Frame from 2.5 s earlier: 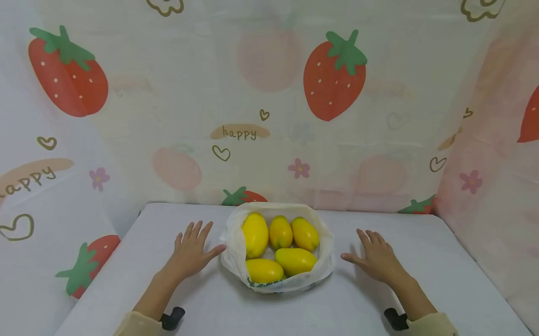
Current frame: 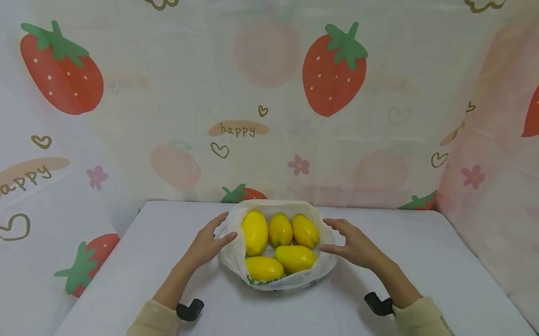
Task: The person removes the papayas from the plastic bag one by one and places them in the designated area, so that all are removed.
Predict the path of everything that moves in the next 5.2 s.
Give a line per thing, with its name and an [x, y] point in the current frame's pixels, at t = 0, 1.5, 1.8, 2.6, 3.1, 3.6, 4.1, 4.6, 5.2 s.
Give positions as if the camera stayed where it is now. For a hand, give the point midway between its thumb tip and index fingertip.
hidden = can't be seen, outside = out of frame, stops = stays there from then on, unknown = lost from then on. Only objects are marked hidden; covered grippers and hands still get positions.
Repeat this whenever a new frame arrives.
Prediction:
yellow papaya: [296, 258] [296, 258] [296, 258] [293, 259] [294, 260] [295, 256] [295, 252] [299, 246] [306, 236]
right hand: [315, 229] [288, 242] [287, 246] [285, 253] [285, 253] [287, 247] [289, 244] [291, 238] [297, 229]

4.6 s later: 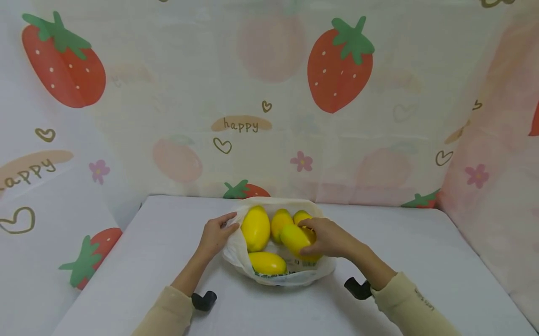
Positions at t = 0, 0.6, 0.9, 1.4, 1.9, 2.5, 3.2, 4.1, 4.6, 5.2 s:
yellow papaya: [301, 243] [308, 233] [314, 228] [323, 217] [334, 211] [344, 202] [356, 202] [360, 209] [361, 211] [360, 213]
right hand: [293, 235] [299, 226] [304, 221] [313, 211] [323, 205] [334, 196] [345, 197] [350, 202] [350, 204] [349, 207]

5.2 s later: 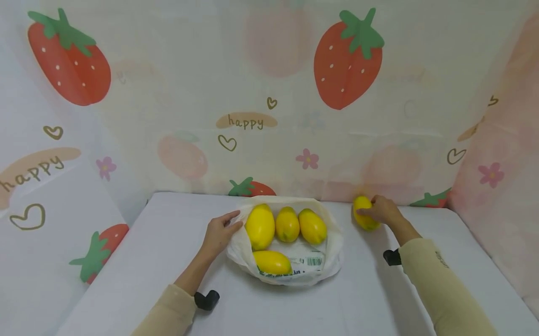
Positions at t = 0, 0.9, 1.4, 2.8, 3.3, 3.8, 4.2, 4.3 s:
right hand: [356, 206] [356, 204] [356, 200] [326, 205] [307, 213] [290, 224] [279, 231] [275, 233]

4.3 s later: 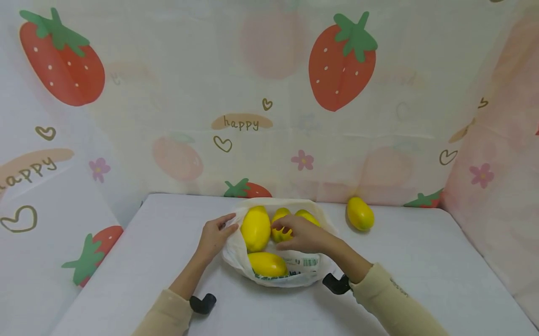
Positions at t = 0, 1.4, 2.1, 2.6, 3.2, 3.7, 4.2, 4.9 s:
yellow papaya: [267, 264] [267, 265] [267, 265] [269, 264] [270, 261] [275, 254] [278, 243] [286, 233]
right hand: [271, 234] [257, 258] [258, 258] [260, 257] [264, 251] [269, 242] [273, 233] [280, 224]

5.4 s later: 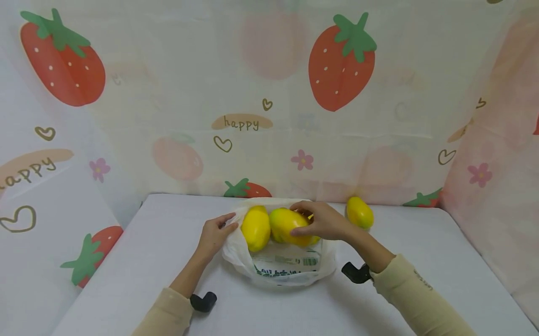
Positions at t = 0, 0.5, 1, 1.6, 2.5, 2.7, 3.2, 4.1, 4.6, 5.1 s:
yellow papaya: [291, 228] [299, 217] [308, 206] [317, 199] [337, 189] [340, 188] [347, 185] [365, 177] [372, 181] [381, 189]
right hand: [285, 218] [293, 209] [301, 200] [311, 193] [330, 183] [333, 182] [340, 180] [356, 171] [362, 174] [371, 181]

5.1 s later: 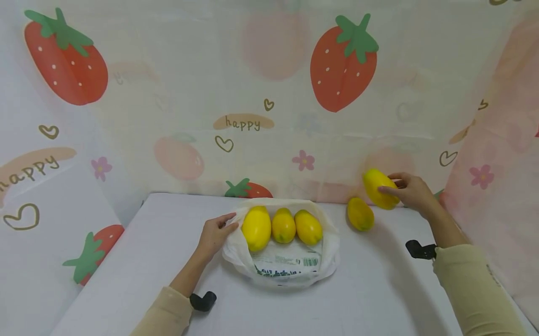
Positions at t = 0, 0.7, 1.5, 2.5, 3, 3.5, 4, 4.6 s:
yellow papaya: [382, 189] [386, 198] [385, 211] [382, 216] stops
right hand: [371, 182] [376, 190] [376, 201] [377, 204] [379, 197] [374, 192] [366, 190] [355, 191]

